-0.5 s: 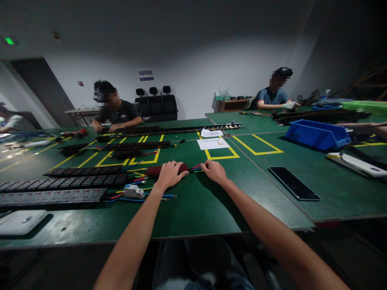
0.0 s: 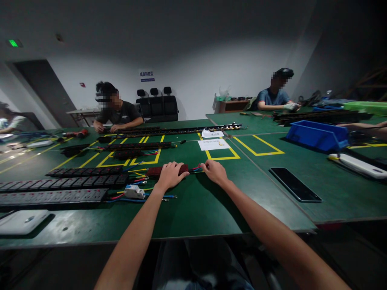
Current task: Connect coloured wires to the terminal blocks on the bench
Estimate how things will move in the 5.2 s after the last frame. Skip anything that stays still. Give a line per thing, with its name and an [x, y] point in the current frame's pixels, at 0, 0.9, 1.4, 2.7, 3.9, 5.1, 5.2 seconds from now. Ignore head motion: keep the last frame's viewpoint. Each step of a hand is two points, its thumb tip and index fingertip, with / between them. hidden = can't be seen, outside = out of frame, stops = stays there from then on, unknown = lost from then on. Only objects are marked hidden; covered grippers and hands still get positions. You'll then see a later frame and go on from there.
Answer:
dark red socket module with coloured wires: [167, 171] [167, 171] [168, 168] [114, 163] stops
black socket module with coloured wires: [128, 153] [128, 153] [128, 153] [126, 156] [131, 152] [168, 169] [168, 171]
left hand: [189, 172]/[183, 164] [189, 174]/[184, 164] [189, 176]/[189, 164] [131, 164]/[136, 155] [135, 157]/[139, 150] [179, 172]/[181, 165] [179, 172]/[182, 165]
right hand: [201, 164]/[205, 169] [203, 166]/[205, 169] [208, 162]/[212, 162] unknown

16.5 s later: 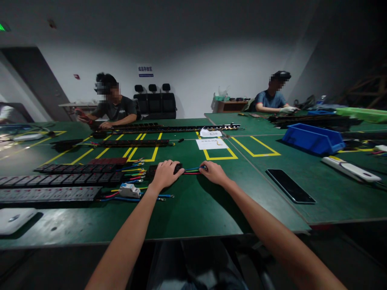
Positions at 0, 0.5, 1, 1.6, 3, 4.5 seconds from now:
right hand: [200, 169]/[201, 169] [200, 169]/[201, 169] [203, 165]/[205, 168] [207, 160]/[211, 169] [203, 167]/[207, 170] [202, 168]/[207, 171]

